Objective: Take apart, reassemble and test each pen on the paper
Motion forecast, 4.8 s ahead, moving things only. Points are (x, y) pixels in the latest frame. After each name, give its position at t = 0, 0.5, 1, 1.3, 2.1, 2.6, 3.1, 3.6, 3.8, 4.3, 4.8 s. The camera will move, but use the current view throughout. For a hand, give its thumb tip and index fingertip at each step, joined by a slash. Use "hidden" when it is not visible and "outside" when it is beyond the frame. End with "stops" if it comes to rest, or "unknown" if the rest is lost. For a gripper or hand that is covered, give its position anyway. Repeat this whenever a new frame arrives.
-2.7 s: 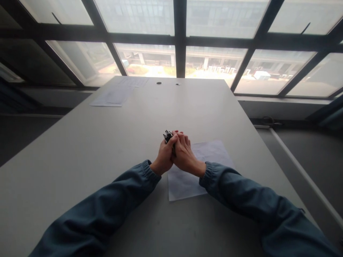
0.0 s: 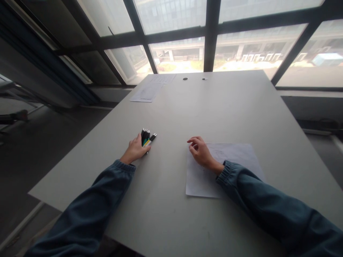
bunch of pens: (147, 140) (151, 137) (154, 139) (155, 139) (152, 138) stops
white paper sheet with scribbles: (222, 170) (222, 170) (222, 170) (222, 170) (222, 170) (222, 170) (220, 167) (217, 160) stops
left hand: (150, 146)/(143, 134) (154, 139)/(148, 131) (162, 146)/(150, 132) (164, 144)/(151, 130) (157, 145)/(146, 130) (157, 142)/(152, 130) (197, 172)/(201, 154) (193, 160)/(195, 143) (193, 159)/(194, 142) (193, 158)/(194, 142) (186, 150)/(189, 139)
right hand: (190, 146)/(187, 144) (191, 146)/(187, 144) (190, 147)/(187, 145) (191, 147)/(186, 145) (190, 147)/(186, 146) (190, 142)/(187, 142) (213, 143)/(208, 137) (217, 154)/(217, 140) (217, 154)/(217, 140) (217, 153)/(218, 140) (220, 148)/(221, 136)

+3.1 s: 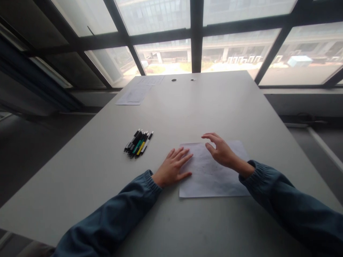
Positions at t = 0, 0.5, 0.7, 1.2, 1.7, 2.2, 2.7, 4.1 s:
white paper sheet with scribbles: (213, 168) (209, 161) (209, 161) (207, 164) stops
left hand: (191, 174)/(193, 155) (186, 162)/(187, 144) (186, 161)/(186, 144) (186, 160)/(186, 144) (179, 152)/(181, 141) (147, 141)/(147, 136) (133, 139)/(133, 139) (157, 138)/(156, 138)
right hand: (205, 143)/(200, 137) (209, 154)/(208, 140) (210, 154)/(209, 140) (210, 153)/(210, 139) (213, 148)/(212, 135) (214, 146)/(213, 136) (215, 147)/(212, 137) (211, 148)/(208, 141)

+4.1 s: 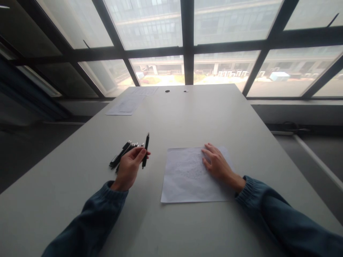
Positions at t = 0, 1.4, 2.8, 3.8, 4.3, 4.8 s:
black click pen: (146, 151) (195, 154) stops
left hand: (147, 150)/(147, 150) (181, 156)/(179, 153) (183, 158)/(182, 154) stops
right hand: (204, 158)/(200, 151) (210, 156)/(210, 153) (212, 156)/(213, 155) stops

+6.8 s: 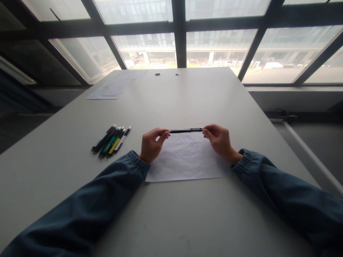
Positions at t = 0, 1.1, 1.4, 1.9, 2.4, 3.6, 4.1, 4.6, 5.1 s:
left hand: (170, 133)/(169, 131) (169, 133)/(169, 132) (169, 133)/(169, 132) (169, 134)/(169, 132) (170, 134)/(170, 133) (170, 134)/(170, 136) stops

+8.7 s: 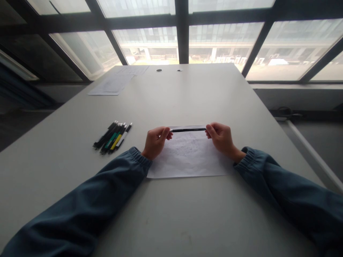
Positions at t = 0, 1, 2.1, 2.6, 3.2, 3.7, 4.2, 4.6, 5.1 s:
left hand: (170, 128)/(171, 137) (170, 128)/(171, 138) (170, 128)/(171, 139) (170, 129)/(171, 140) (171, 129)/(171, 141) (171, 129)/(171, 141) (172, 130)/(172, 141) (173, 131)/(173, 136) (175, 133)/(175, 133)
right hand: (206, 125)/(207, 134) (207, 125)/(208, 135) (207, 124)/(208, 137) (207, 124)/(209, 137) (207, 124)/(209, 138) (207, 125)/(211, 139) (208, 124)/(210, 138) (206, 125)/(205, 134) (200, 133)/(199, 132)

